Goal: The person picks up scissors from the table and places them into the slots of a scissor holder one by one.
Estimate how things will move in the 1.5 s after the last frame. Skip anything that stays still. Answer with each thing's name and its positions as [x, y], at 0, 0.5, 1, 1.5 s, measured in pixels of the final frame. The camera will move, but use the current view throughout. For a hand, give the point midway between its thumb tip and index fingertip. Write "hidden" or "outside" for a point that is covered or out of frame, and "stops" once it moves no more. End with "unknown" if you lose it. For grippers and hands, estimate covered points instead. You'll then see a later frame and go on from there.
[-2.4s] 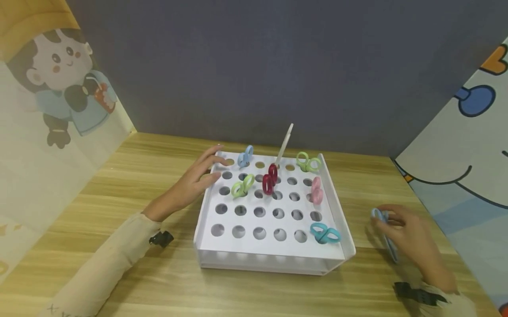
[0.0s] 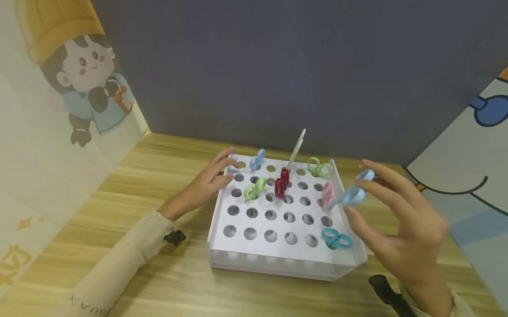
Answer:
light blue scissors: [350, 193] [302, 204] [265, 215] [251, 228]
right hand: [361, 194] [306, 206] [267, 217] [250, 234]

